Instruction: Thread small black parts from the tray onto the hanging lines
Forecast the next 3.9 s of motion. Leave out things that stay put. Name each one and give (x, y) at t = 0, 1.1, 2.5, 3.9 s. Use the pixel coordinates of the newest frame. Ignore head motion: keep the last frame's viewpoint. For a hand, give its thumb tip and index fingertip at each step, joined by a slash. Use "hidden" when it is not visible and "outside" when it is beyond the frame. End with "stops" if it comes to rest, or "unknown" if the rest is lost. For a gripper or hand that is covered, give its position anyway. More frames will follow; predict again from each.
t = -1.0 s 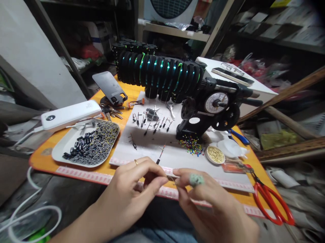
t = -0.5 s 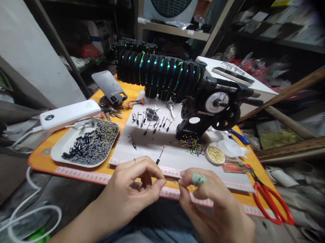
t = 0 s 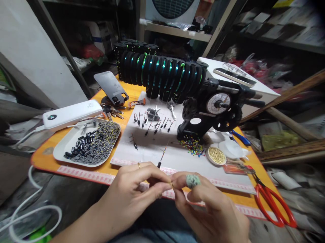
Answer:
fishing line with black sleeve and small fittings: (159, 164) (157, 159) (151, 159) (160, 161)
left hand: (167, 182)/(173, 190) (164, 178)/(167, 182) (154, 181)/(157, 188) (164, 187)/(166, 197)
right hand: (179, 194)/(184, 208) (174, 185)/(169, 189) (172, 181)/(170, 187) (172, 193)/(167, 196)

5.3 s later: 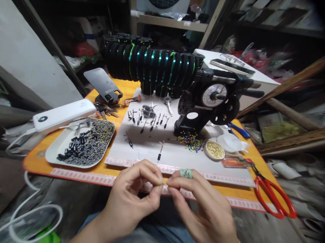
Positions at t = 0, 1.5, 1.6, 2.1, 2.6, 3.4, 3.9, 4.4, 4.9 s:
fishing line with black sleeve and small fittings: (159, 157) (168, 144) (172, 146) (169, 145) (166, 145) (166, 145) (169, 145) (171, 145) (174, 149)
left hand: (162, 185)/(161, 189) (153, 165)/(157, 171) (150, 165)/(153, 171) (148, 167)/(151, 170) (145, 166)/(149, 169) (144, 166)/(148, 170) (145, 166)/(149, 170) (146, 167)/(149, 170) (164, 187)/(165, 189)
right hand: (174, 190)/(169, 190) (175, 173)/(173, 173) (173, 173)/(170, 173) (171, 174)/(168, 173) (170, 174)/(168, 173) (176, 174)/(173, 174) (179, 174)/(176, 175) (178, 176)/(177, 176) (181, 182)/(178, 182)

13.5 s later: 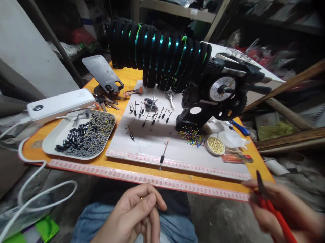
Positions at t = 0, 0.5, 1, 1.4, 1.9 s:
fishing line with black sleeve and small fittings: (162, 159) (168, 161) (175, 162) (174, 162) (181, 152)

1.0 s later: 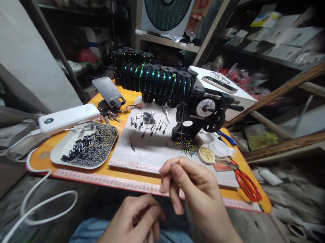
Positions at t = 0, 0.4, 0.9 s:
fishing line with black sleeve and small fittings: (172, 169) (170, 168) (176, 160)
left hand: (163, 204)/(163, 217) (172, 190)/(172, 196) (160, 196)/(170, 186)
right hand: (172, 164)/(162, 175) (175, 158)/(163, 165) (173, 157)/(164, 161)

